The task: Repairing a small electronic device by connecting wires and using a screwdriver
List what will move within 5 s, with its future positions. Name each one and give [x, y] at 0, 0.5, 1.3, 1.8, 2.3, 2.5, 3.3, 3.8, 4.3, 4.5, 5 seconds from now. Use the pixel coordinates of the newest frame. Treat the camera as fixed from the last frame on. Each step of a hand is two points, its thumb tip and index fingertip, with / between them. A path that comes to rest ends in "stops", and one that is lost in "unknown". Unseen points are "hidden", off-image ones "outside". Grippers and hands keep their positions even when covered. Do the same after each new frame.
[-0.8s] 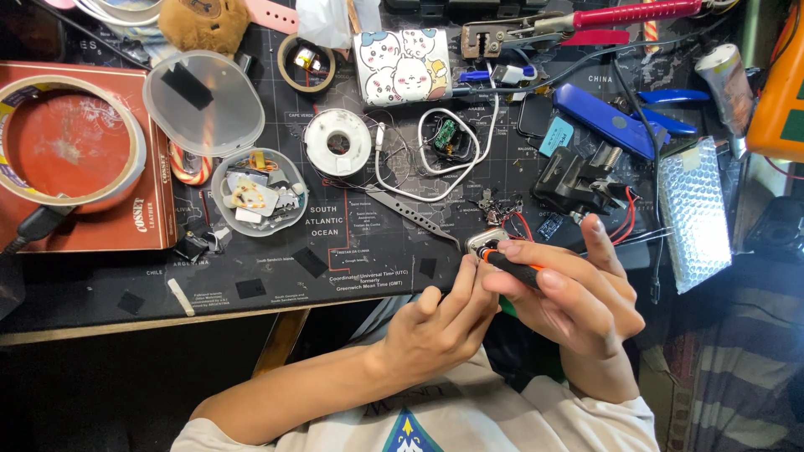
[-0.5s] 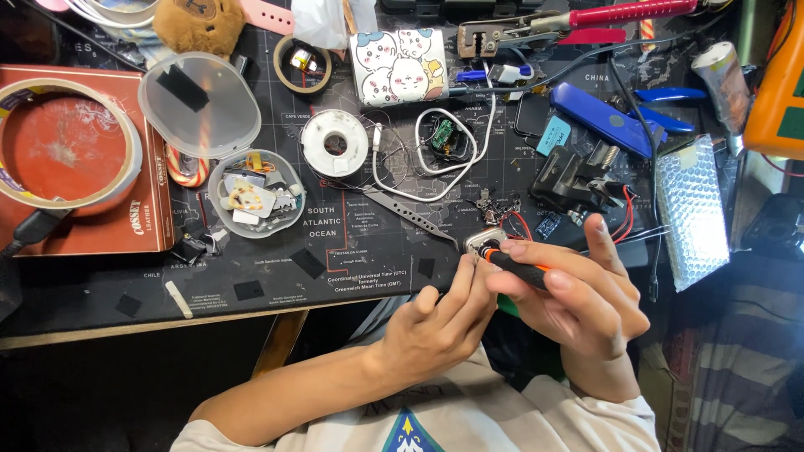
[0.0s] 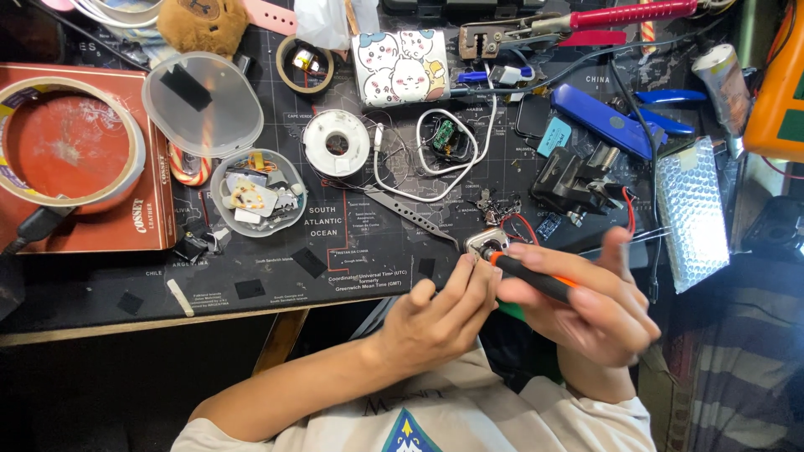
orange and black screwdriver: [538, 277] [628, 348] [582, 338] [581, 335] [690, 382] [702, 373] [692, 373] [686, 361] [685, 344] [682, 330] [681, 315]
silver smartwatch with back cover: [486, 244] [489, 250] [489, 250] [489, 250] [497, 252] [504, 254] [526, 246] [527, 241] [522, 239] [519, 237] [517, 237]
left hand: [490, 297]/[493, 276] [481, 328]/[463, 302] [474, 306]/[471, 303] [487, 319]/[480, 295] [483, 277]/[500, 258] [484, 272]/[505, 259] [506, 269]/[503, 248] [506, 267]/[503, 246] [504, 268]/[500, 244] stops
right hand: [509, 294]/[591, 303] [599, 354]/[717, 367] [561, 353]/[666, 358] [563, 356]/[674, 360] [676, 390]/outside [687, 375]/[768, 395] [696, 409]/[742, 373] [707, 396]/[712, 362] [728, 375]/[725, 339] [729, 350]/[718, 316] [725, 335]/[714, 302]

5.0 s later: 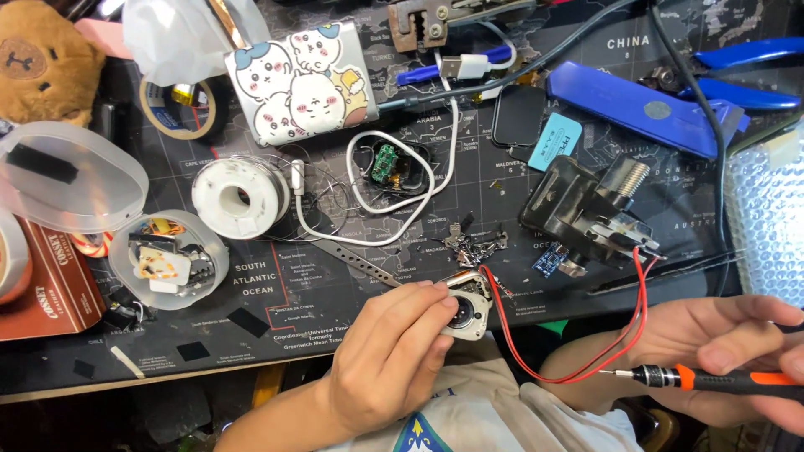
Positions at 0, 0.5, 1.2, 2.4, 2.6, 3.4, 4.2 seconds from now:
orange and black screwdriver: [731, 382] [749, 374] outside outside [668, 340] [563, 311] [670, 352]
silver smartwatch with back cover: [465, 306] [451, 305] [475, 297] [459, 292] [455, 289] [462, 294] [537, 323]
left hand: [442, 343]/[451, 305] [431, 355]/[448, 325] [489, 352]/[482, 333] [465, 353]/[466, 342] [461, 354]/[465, 339] [451, 361]/[464, 339] [500, 353]/[496, 339]
right hand: [799, 423]/[787, 374] [797, 399]/[798, 363] outside outside [631, 354]/[633, 349] [561, 305]/[508, 297] [615, 355]/[638, 345]

